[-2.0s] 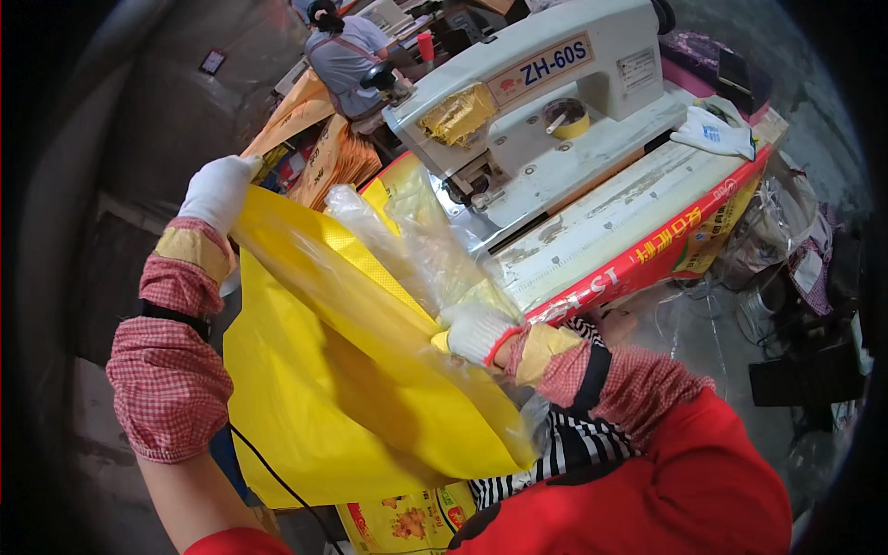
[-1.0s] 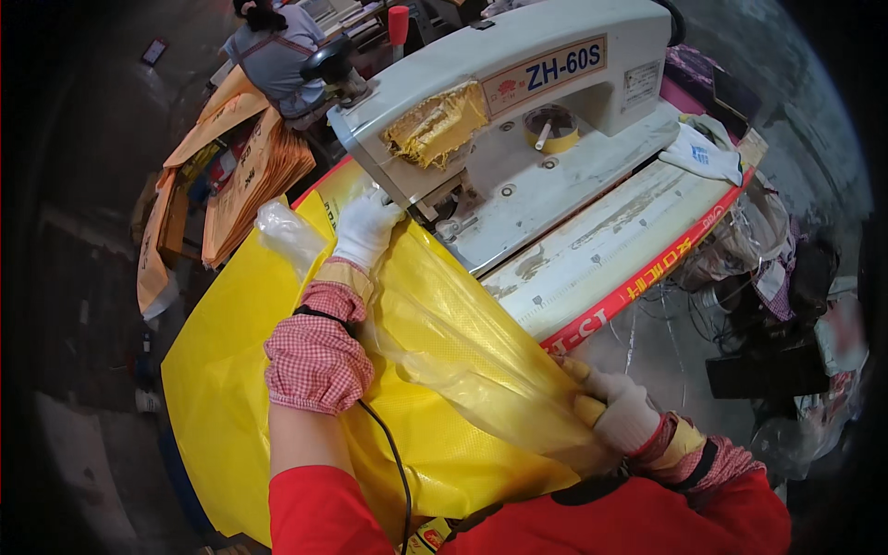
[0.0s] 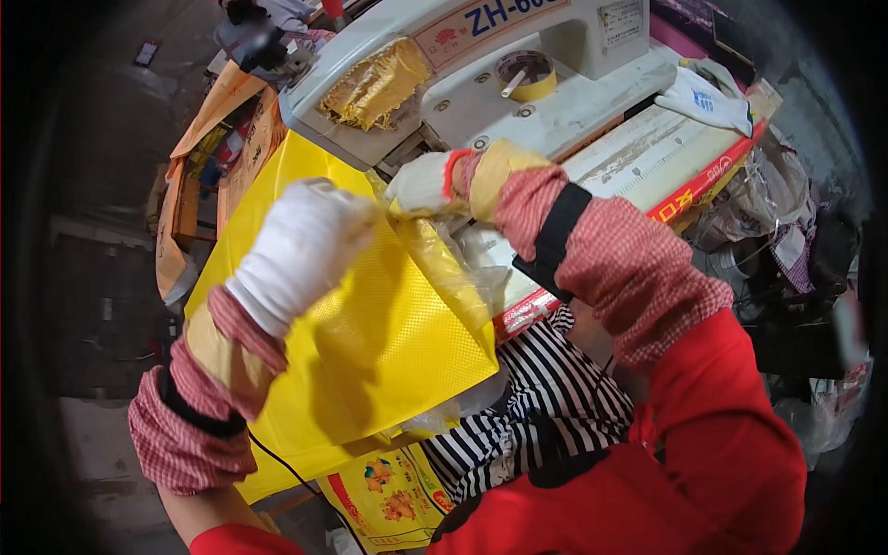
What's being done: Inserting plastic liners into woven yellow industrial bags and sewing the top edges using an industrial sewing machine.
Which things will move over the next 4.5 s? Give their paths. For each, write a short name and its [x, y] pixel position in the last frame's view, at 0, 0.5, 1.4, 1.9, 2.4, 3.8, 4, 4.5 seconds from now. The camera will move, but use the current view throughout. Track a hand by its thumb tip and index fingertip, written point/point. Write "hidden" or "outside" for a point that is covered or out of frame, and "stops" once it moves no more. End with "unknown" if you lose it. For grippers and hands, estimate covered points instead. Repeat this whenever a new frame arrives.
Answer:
yellow woven bag with plastic liner: [375, 319] [335, 244] [342, 358] [323, 264] [344, 321] [321, 315] [270, 221] [298, 282]
left hand: [366, 235]/[362, 224] [369, 323]/[392, 335] [455, 330]/[454, 315] [374, 446]/[342, 400] [461, 525]/[448, 519] [449, 521]/[434, 514] [415, 442]/[384, 426] [522, 452]/[508, 441]
right hand: [408, 219]/[406, 211] [393, 225]/[388, 213] [379, 230]/[376, 217] [385, 233]/[383, 223] [416, 344]/[420, 342] [405, 302]/[392, 298] [397, 284]/[381, 284] [367, 290]/[354, 289]

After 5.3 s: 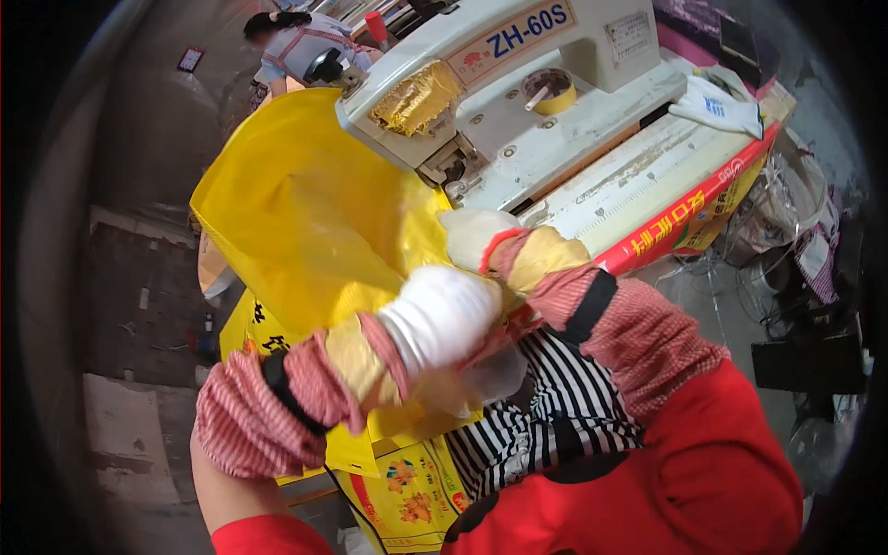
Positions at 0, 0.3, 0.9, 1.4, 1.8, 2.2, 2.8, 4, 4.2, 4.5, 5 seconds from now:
yellow woven bag with plastic liner: [312, 229] [290, 202] [282, 347] [305, 397] [340, 530] [412, 525] [442, 492] [397, 511] stops
yellow woven bag with plastic liner: hidden [302, 423] [302, 423] [302, 423] [302, 423] [302, 423] [302, 423] [298, 362] [308, 364] [306, 370] [299, 350]
left hand: [478, 326]/[473, 318] [363, 245]/[365, 242] [259, 447]/[237, 440] [326, 489]/[331, 479] outside outside [545, 545]/[550, 544] [307, 423]/[284, 404] [309, 494]/[305, 477] [399, 551]/[403, 540] [335, 321]/[339, 310]
right hand: [453, 234]/[449, 228] [418, 271]/[406, 229] [330, 469]/[352, 453] [397, 224]/[380, 264] [356, 459]/[364, 458] [410, 428]/[413, 434] [454, 412]/[458, 407] [422, 478]/[423, 470] [370, 429]/[369, 416] [315, 297]/[327, 282] [346, 386]/[345, 363]

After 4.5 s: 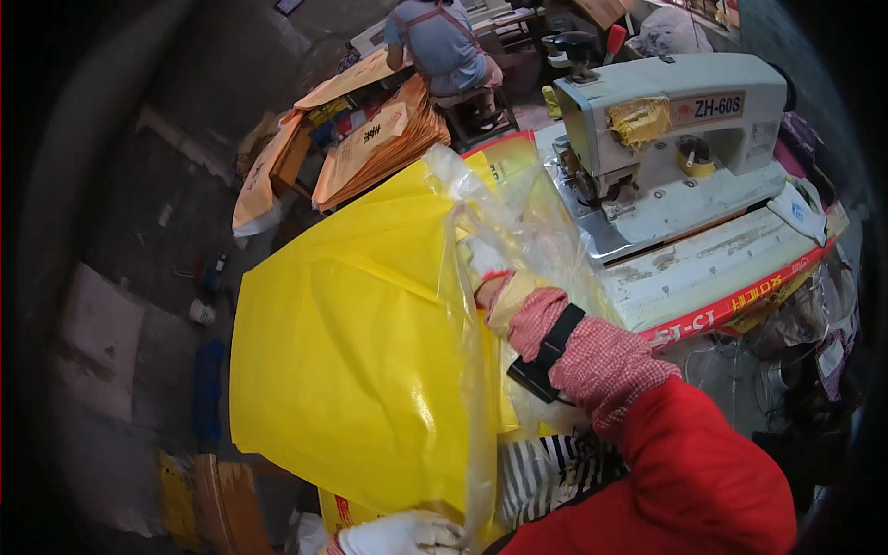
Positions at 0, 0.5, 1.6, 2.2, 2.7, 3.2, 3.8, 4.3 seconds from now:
yellow woven bag with plastic liner: [375, 340] [367, 317] [400, 327] [461, 313] [478, 325] [444, 335] [551, 343] [546, 344]
left hand: outside/[452, 550] [466, 294]/[474, 284] [382, 47]/[375, 50] [382, 62]/[369, 68] [394, 71]/[383, 73] [354, 61]/[365, 70] [555, 194]/[562, 190] [560, 218]/[559, 211]
right hand: [436, 264]/[445, 254] [425, 370]/[424, 345] [478, 477]/[480, 477] [662, 260]/[668, 226] [604, 336]/[581, 320] [544, 338]/[536, 323] [661, 399]/[654, 396] [663, 416]/[664, 396]

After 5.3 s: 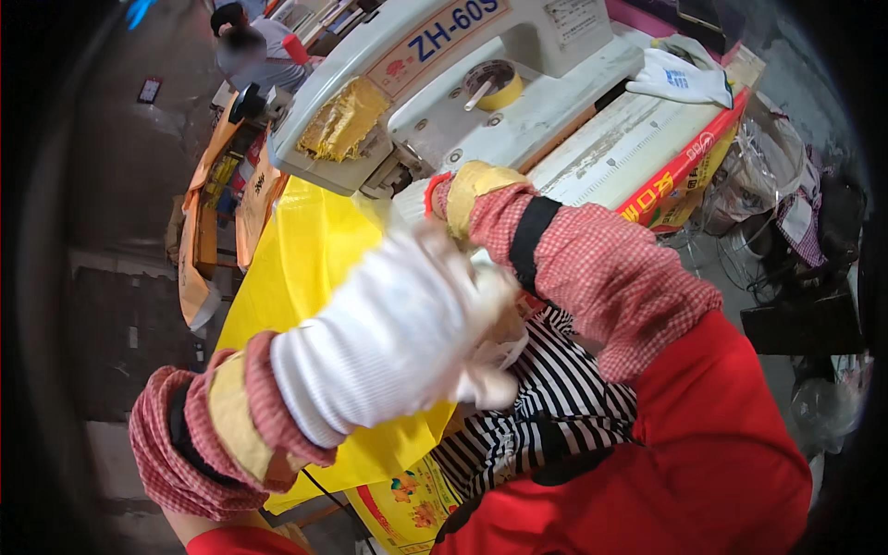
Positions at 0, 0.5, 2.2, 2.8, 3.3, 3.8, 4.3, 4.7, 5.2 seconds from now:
yellow woven bag with plastic liner: [326, 264] [340, 297] [319, 313] [320, 327] [319, 329] [335, 350] [304, 277] [304, 315] [329, 315]
left hand: [490, 364]/[493, 300] [394, 436]/[438, 320] [487, 478]/[468, 450] [433, 512]/[419, 504] [494, 506]/[488, 496] [479, 515]/[471, 502] [447, 427]/[416, 403] [493, 501]/[472, 483] [297, 336]/[310, 310]
right hand: [412, 244]/[404, 239] [414, 248]/[409, 239] [419, 286]/[423, 274] [404, 272]/[405, 262] [430, 324]/[426, 309] [422, 280]/[438, 237] [410, 263]/[421, 257] [382, 268]/[394, 269] [405, 301]/[399, 286]

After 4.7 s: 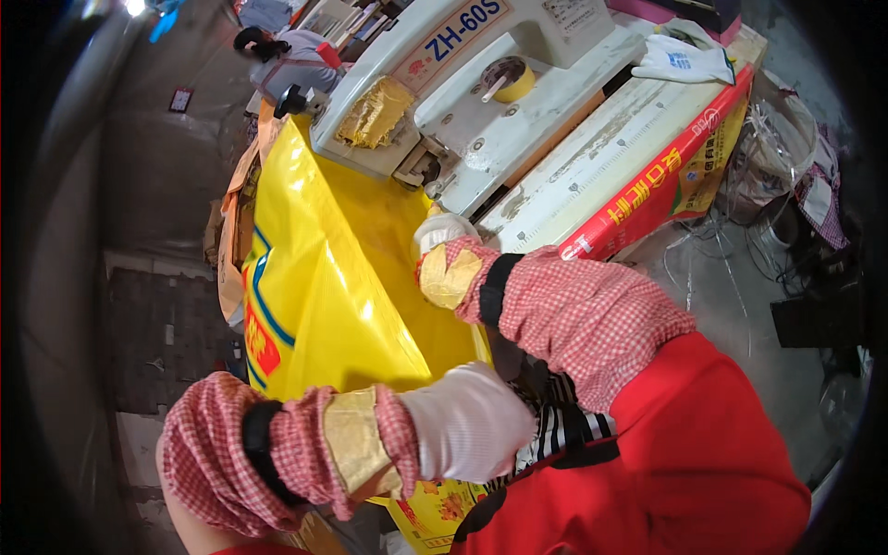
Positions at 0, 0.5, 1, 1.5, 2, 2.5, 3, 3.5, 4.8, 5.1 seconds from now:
yellow woven bag with plastic liner: [340, 284] [363, 278] [327, 235] [308, 241] [322, 360] [332, 431] [393, 531] [419, 534] outside outside
yellow woven bag with plastic liner: hidden hidden [403, 413] [403, 413] [403, 413] [403, 413] [403, 413] [403, 413] [244, 433] [231, 452]
left hand: [507, 460]/[488, 441] [333, 279]/[345, 255] [465, 315]/[454, 312] [343, 319]/[340, 322] [265, 474]/[266, 468] [340, 504]/[347, 497] outside outside [290, 408]/[296, 401] [232, 444]/[242, 428]
right hand: [415, 250]/[426, 251] [435, 276]/[429, 262] [443, 252]/[445, 243] [413, 269]/[400, 241] [351, 525]/[357, 508] [418, 228]/[398, 267] [410, 430]/[425, 431] [416, 474]/[422, 470] [353, 380]/[345, 363] [359, 493]/[357, 477]

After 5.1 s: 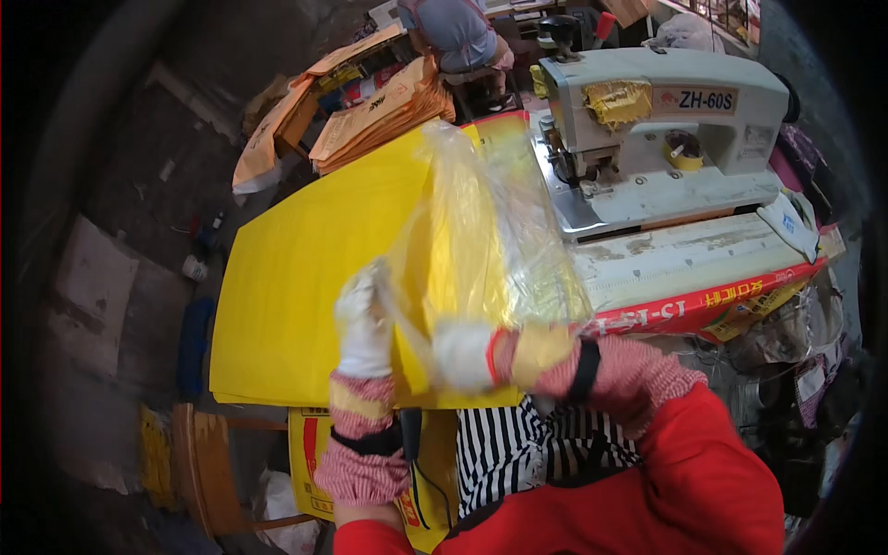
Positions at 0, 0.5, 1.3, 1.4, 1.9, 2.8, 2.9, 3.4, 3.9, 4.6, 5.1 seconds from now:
yellow woven bag with plastic liner: [340, 284] [341, 295] [368, 258] [372, 258] [409, 259] [446, 265] [444, 278] [458, 282] [484, 318] [532, 303] [500, 255]
left hand: [361, 275]/[381, 266] [237, 414]/[242, 398] [474, 265]/[470, 190] [486, 232]/[475, 191] [408, 162]/[404, 151] [365, 56]/[358, 60] [364, 66]/[353, 71] [378, 72]/[361, 73] [478, 113]/[477, 111] [538, 190]/[546, 181] [502, 78]/[507, 74]
right hand: [461, 383]/[459, 369] [410, 308]/[403, 306] [400, 259]/[396, 235] [402, 272]/[396, 250] [387, 273]/[414, 251] [548, 317]/[559, 279] [582, 260]/[623, 213] [535, 286]/[542, 262] [508, 295]/[508, 285] [632, 381]/[625, 365] [568, 236]/[570, 231]

